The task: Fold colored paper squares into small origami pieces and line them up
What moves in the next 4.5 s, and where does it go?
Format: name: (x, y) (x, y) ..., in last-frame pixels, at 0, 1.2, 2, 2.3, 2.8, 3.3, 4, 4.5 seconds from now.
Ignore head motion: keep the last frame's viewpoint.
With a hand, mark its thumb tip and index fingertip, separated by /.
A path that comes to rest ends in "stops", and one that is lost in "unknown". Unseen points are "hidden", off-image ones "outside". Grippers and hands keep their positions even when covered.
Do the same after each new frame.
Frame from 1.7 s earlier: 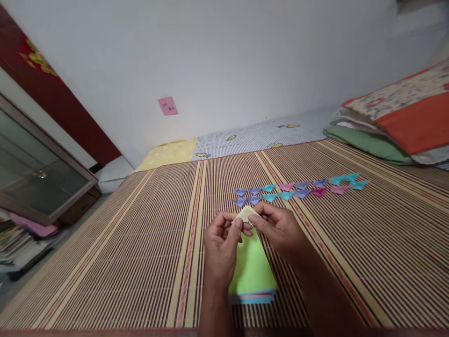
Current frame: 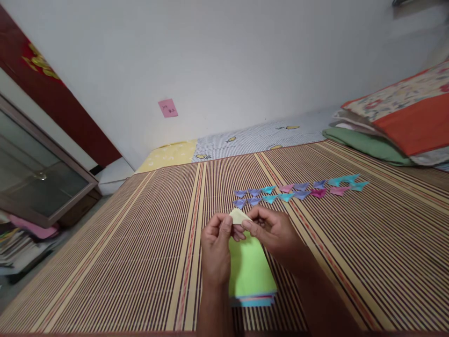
pale yellow origami piece: (239, 216) (242, 217) (245, 219) (244, 221) (239, 221) (242, 222) (241, 222) (248, 224)
left hand: (231, 215)/(235, 225) (236, 215)/(232, 215) (248, 225)/(244, 221) (245, 225)/(243, 219) (237, 221)/(236, 215) (240, 221)/(239, 212) (253, 223)/(249, 226) (246, 220)/(247, 227)
right hand: (242, 222)/(243, 228) (244, 219)/(236, 211) (246, 223)/(239, 213) (248, 221)/(237, 212) (248, 219)/(239, 218) (254, 219)/(247, 219) (246, 217)/(245, 222) (247, 214)/(248, 223)

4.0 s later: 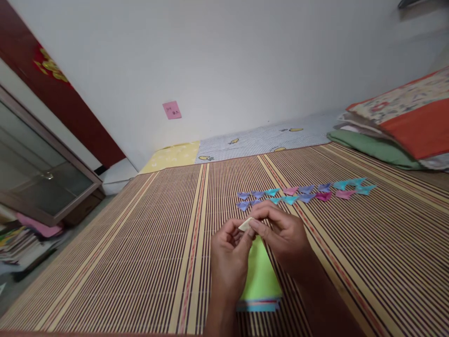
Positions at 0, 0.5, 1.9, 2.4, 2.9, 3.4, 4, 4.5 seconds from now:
pale yellow origami piece: (246, 225) (253, 226) (239, 219) (235, 218) (237, 220) (233, 219) (238, 221) (240, 224)
left hand: (259, 226)/(254, 228) (251, 222)/(251, 229) (239, 227)/(236, 220) (237, 223)/(235, 223) (238, 223)/(232, 228) (232, 219)/(225, 215) (236, 220)/(234, 222) (238, 222)/(237, 234)
right hand: (251, 219)/(250, 224) (252, 217)/(253, 226) (247, 224)/(243, 224) (243, 221)/(242, 226) (242, 221)/(245, 226) (245, 214)/(244, 221) (243, 221)/(247, 230) (240, 225)/(243, 233)

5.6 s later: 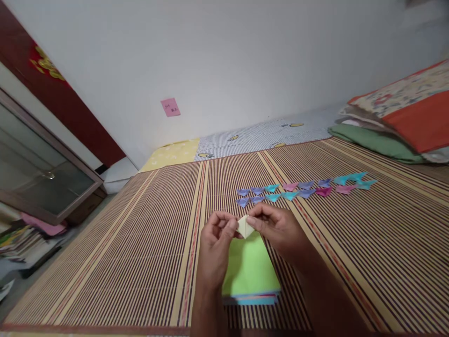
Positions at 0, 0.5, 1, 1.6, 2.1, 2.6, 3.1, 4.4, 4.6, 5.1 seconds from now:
pale yellow origami piece: (246, 227) (237, 221) (235, 221) (234, 218) (231, 214) (231, 215) (230, 216) (231, 216) stops
left hand: (236, 218)/(236, 222) (233, 217)/(228, 219) (229, 216)/(222, 221) (230, 222)/(230, 216) (230, 219)/(228, 215) (231, 218)/(228, 217) (230, 217)/(224, 218) (232, 218)/(232, 221) (234, 218)/(233, 226) (233, 218)/(234, 227)
right hand: (246, 218)/(247, 223) (244, 220)/(241, 218) (239, 223)/(234, 219) (240, 221)/(237, 223) (238, 217)/(235, 223) (237, 218)/(237, 223) (235, 218)/(237, 219) (237, 217)/(238, 227) (238, 217)/(239, 228) (238, 217)/(242, 228)

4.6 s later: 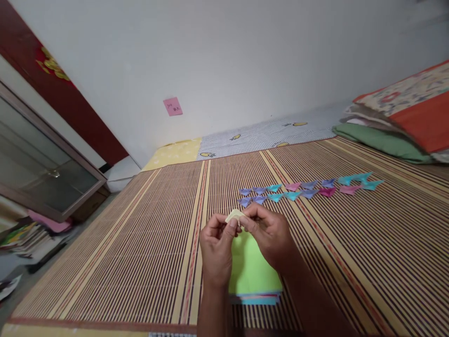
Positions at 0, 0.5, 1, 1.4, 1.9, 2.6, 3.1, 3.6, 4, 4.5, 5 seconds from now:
pale yellow origami piece: (235, 216) (236, 216) (237, 216) (241, 221) (238, 224) (238, 224) (242, 226) (244, 225) (243, 225) (246, 225) (244, 217)
left hand: (235, 218)/(235, 225) (235, 218)/(236, 226) (231, 215)/(234, 224) (235, 219)/(234, 220) (243, 221)/(237, 221) (243, 221)/(241, 222) (244, 222)/(245, 227) (245, 221)/(245, 224) (244, 220)/(242, 221) (245, 221)/(246, 223) (242, 220)/(243, 218)
right hand: (240, 216)/(241, 227) (240, 217)/(244, 228) (240, 219)/(243, 229) (241, 224)/(241, 229) (245, 220)/(247, 225) (246, 218)/(244, 224) (249, 220)/(246, 227) (254, 216)/(252, 224) (257, 217)/(250, 222) (253, 218)/(252, 222) (251, 217)/(251, 225)

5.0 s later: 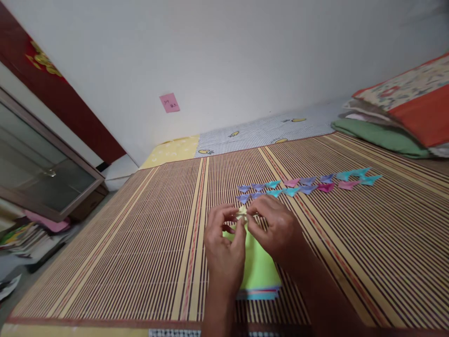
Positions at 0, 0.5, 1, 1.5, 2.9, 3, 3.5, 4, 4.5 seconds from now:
left hand: (240, 217)/(242, 214) (233, 214)/(239, 218) (239, 218)/(241, 219) (232, 220)/(242, 223) (238, 220)/(246, 226) (238, 221)/(246, 227) (235, 221)/(242, 227) (236, 223)/(244, 228) (239, 222)/(244, 223)
right hand: (249, 213)/(249, 221) (247, 214)/(247, 225) (250, 216)/(249, 227) (250, 217)/(249, 227) (252, 217)/(246, 223) (254, 217)/(246, 223) (252, 225)/(246, 227) (247, 222)/(246, 226) (244, 217)/(244, 223)

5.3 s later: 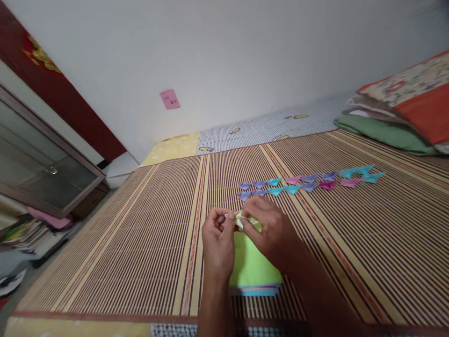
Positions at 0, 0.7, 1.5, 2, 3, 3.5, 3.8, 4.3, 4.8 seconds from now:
pale yellow origami piece: (239, 218) (239, 215) (275, 208) (362, 202) (390, 186) (383, 185) (380, 185) (377, 185) (376, 187)
left hand: (235, 211)/(234, 216) (236, 211)/(233, 209) (241, 209)/(233, 205) (253, 214)/(248, 212) (250, 212)/(244, 212) stops
right hand: (245, 216)/(246, 225) (252, 211)/(249, 204) (291, 204)/(289, 208) (382, 198)/(382, 204) (398, 180)/(403, 175) (390, 173)/(394, 168) unknown

